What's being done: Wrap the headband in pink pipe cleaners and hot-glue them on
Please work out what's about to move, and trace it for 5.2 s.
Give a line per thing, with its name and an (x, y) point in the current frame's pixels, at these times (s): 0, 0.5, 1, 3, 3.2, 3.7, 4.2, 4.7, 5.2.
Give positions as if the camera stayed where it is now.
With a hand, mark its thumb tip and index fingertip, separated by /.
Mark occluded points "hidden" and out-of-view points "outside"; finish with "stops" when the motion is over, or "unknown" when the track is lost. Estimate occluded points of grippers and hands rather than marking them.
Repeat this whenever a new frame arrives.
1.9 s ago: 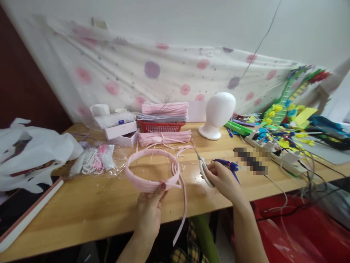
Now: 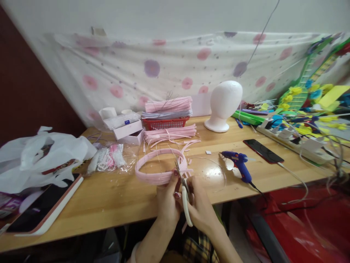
pink pipe-cleaner headband with wire frame: (161, 167) (161, 169) (162, 168) (167, 164) (168, 166) (171, 165) (171, 165) (172, 166) (167, 166)
white-handled scissors: (185, 190) (183, 192) (185, 193) (204, 170) stops
blue hot glue gun: (237, 161) (237, 161) (237, 161) (237, 161) (237, 161) (237, 161) (237, 161) (236, 161) (224, 173)
left hand: (180, 173)/(177, 173) (181, 172)/(178, 174) (178, 169)/(179, 171) (173, 174)/(169, 172) (177, 176)/(175, 175) (178, 176)/(178, 175) (178, 176)/(178, 177) (181, 178)/(179, 176) (184, 182)/(180, 178)
right hand: (176, 196)/(185, 193) (176, 195)/(187, 193) (181, 191)/(190, 192) (200, 176)/(195, 174) (184, 177)/(181, 175) (185, 178)/(179, 178) (195, 181)/(193, 182) (225, 159)/(230, 164) (217, 173)/(221, 184)

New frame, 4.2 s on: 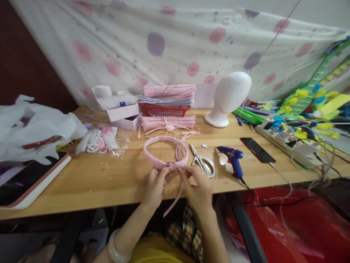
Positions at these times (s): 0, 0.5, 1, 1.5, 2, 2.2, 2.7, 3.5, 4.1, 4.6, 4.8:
pink pipe-cleaner headband with wire frame: (166, 153) (166, 154) (161, 154) (160, 155) (160, 154) (159, 154) (160, 154) (159, 155) (159, 157) (163, 159) (164, 160)
blue hot glue gun: (233, 157) (231, 156) (220, 166) (213, 174) (213, 174) (215, 175) (213, 175) (243, 158) (234, 158) stops
left hand: (171, 164)/(171, 165) (174, 166)/(172, 165) (177, 171)/(173, 166) (176, 172)/(174, 168) (175, 172)/(175, 168) (175, 172)/(175, 168) (175, 172)/(175, 168) (175, 172)/(175, 168) (173, 170)/(171, 168) (165, 175)/(162, 173) (168, 197)/(163, 195)
right hand: (188, 170)/(186, 171) (221, 153)/(224, 158) (212, 165)/(214, 176) (203, 173)/(209, 182) (203, 173)/(210, 181) (203, 174)/(211, 182) (202, 174)/(210, 183) (235, 153)/(227, 164) (270, 160)/(273, 157) (183, 158)/(178, 163) (185, 156)/(180, 161)

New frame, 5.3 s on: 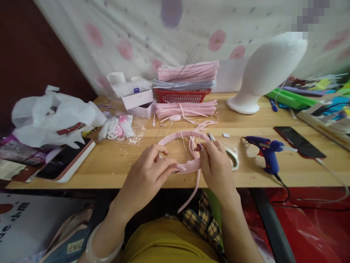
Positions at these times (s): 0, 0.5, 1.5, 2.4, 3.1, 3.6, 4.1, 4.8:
pink pipe-cleaner headband with wire frame: (183, 151) (185, 153) (185, 155) (185, 154) (184, 153) (184, 153) (187, 155) (192, 153)
left hand: (172, 167)/(176, 165) (169, 164)/(172, 166) (170, 162)/(172, 165) (171, 163)/(172, 166) (171, 164)/(172, 166) (172, 163)/(173, 168) (161, 163)/(164, 156) (179, 170)/(180, 164)
right hand: (203, 148)/(196, 153) (201, 150)/(193, 152) (203, 153)/(195, 155) (202, 154)/(195, 154) (202, 154)/(196, 156) (202, 153)/(195, 155) (211, 148)/(202, 153) (217, 151)/(208, 157)

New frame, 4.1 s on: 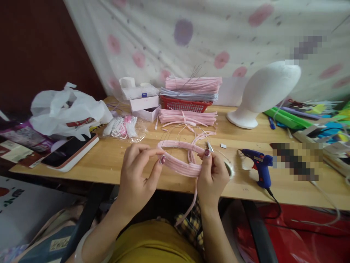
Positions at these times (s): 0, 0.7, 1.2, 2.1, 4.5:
pink pipe-cleaner headband with wire frame: (184, 157) (189, 155) (192, 155) (196, 153) (209, 154)
left hand: (160, 161)/(163, 155) (175, 170)/(177, 165) (174, 173)/(175, 167) (177, 174)/(176, 168) (158, 171)/(159, 155)
right hand: (207, 153)/(198, 158) (211, 156)/(202, 161) (210, 159)/(201, 161) (210, 162)/(204, 163) (217, 172)/(209, 169)

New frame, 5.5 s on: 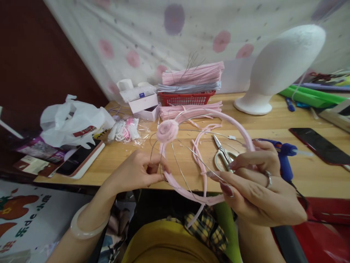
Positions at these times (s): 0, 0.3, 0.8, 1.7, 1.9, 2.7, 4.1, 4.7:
pink pipe-cleaner headband with wire frame: (206, 155) (205, 154) (204, 157) (206, 155) (207, 155) (218, 143) (209, 143) (208, 150)
left hand: (162, 174)/(165, 175) (163, 175)/(163, 175) (162, 176)/(161, 174) (165, 170)/(162, 169) (163, 169)/(158, 171) (124, 146)/(124, 165) (197, 161)/(201, 142) (198, 162)/(199, 156)
right hand: (218, 177)/(206, 173) (219, 179)/(205, 175) (217, 177)/(205, 174) (216, 172)/(207, 170) (217, 171)/(209, 169) (262, 138)/(244, 138) (253, 131)/(237, 135) (249, 134)/(231, 140)

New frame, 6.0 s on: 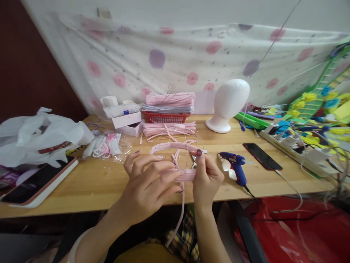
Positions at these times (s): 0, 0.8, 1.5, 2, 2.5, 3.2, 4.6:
pink pipe-cleaner headband with wire frame: (177, 161) (174, 163) (182, 161) (182, 159) (181, 160) (181, 161) (169, 163)
left hand: (178, 185)/(178, 176) (166, 189)/(175, 196) (166, 176)/(167, 176) (163, 176)/(167, 182) (163, 176)/(167, 182) (161, 177)/(166, 181) (157, 175)/(160, 180)
right hand: (199, 154)/(191, 153) (198, 157)/(190, 156) (187, 160)/(182, 161) (182, 162)/(179, 162) (180, 161)/(176, 164) (179, 161)/(175, 163) (177, 160)/(172, 164)

